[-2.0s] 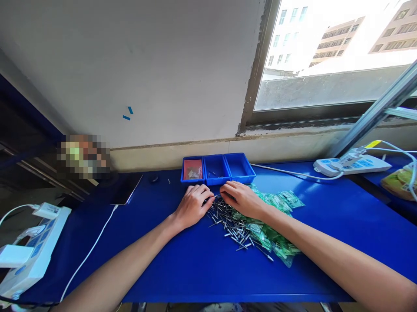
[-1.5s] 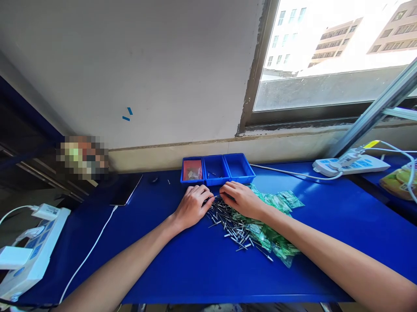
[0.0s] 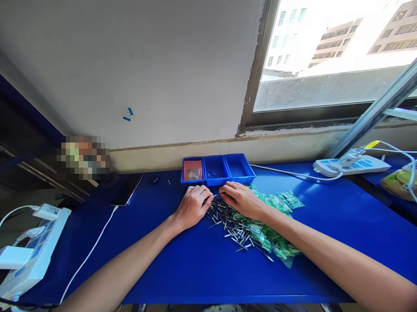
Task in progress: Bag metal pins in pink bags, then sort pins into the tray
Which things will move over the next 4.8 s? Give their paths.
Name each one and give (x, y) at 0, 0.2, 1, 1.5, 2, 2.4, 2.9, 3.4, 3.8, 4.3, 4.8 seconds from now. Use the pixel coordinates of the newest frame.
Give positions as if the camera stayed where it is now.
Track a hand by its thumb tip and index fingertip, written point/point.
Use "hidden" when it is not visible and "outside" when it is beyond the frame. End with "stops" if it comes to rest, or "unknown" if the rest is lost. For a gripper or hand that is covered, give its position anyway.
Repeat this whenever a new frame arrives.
thin metal pin: (216, 195) (216, 195) (215, 193) (215, 193) (213, 194) (214, 187) (219, 171) (219, 172) hidden hidden hidden
left hand: (213, 197)/(213, 200) (212, 197)/(213, 200) (212, 195)/(212, 197) (212, 195)/(212, 196) (210, 194)/(212, 196) (210, 193)/(211, 191) (212, 196)/(213, 197) (212, 196)/(213, 197) (213, 198)/(213, 198) (215, 201)/(213, 198) (217, 204)/(212, 201)
right hand: (222, 196)/(220, 196) (222, 196)/(220, 196) (225, 194)/(220, 195) (224, 197)/(216, 198) (223, 200)/(211, 200) (223, 197)/(213, 193) (224, 192)/(216, 176) (225, 192)/(217, 177) (225, 192)/(217, 177) (221, 197)/(218, 196) (220, 197)/(219, 198)

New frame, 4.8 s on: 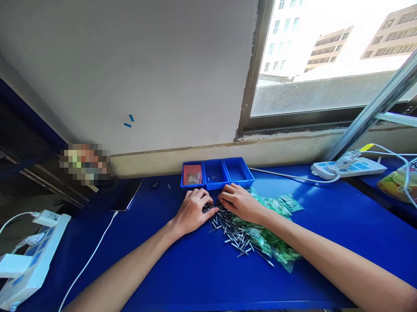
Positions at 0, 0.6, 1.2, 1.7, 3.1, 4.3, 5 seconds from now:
left hand: (217, 207)/(212, 204) (213, 202)/(212, 203) (212, 200)/(212, 201) stops

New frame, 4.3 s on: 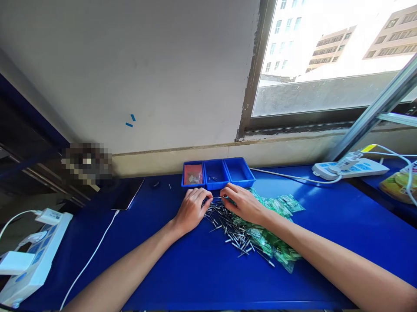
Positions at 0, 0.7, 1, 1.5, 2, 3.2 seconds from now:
thin metal pin: (217, 198) (218, 198) (217, 197) (217, 198) (218, 196) (220, 176)
right hand: (224, 198)/(221, 198) (224, 199)/(223, 200) (224, 198)/(222, 199) (224, 199)/(222, 200) (225, 197)/(221, 196) (225, 194)/(218, 181)

